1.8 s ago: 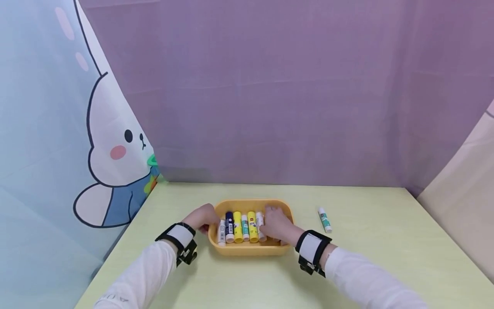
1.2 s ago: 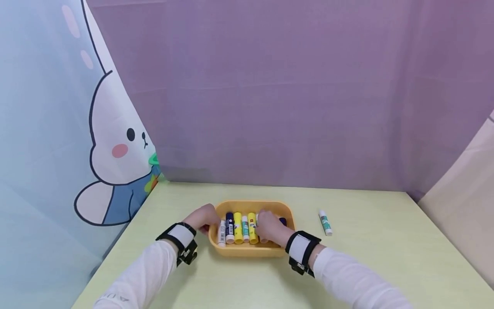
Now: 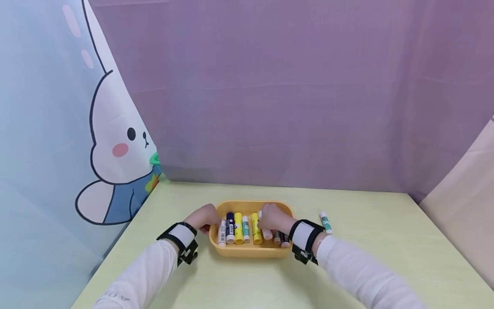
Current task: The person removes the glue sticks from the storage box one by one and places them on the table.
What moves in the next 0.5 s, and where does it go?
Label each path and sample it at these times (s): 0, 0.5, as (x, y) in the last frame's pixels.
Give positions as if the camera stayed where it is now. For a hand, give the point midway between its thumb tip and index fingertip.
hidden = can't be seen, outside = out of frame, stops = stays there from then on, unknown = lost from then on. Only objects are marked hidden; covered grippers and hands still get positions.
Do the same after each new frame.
white glue stick: (264, 225) (273, 210)
right hand: (259, 224) (267, 211)

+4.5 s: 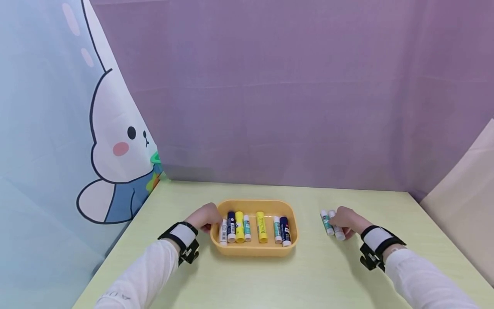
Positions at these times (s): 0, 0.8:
right hand: (334, 225) (330, 195)

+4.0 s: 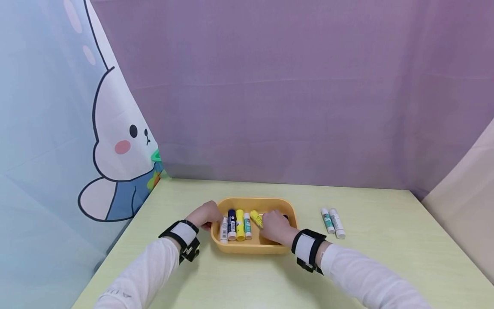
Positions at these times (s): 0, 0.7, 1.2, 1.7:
yellow glue stick: (259, 221) (261, 217) (263, 213) (269, 198)
right hand: (263, 230) (263, 223) (264, 221) (273, 208)

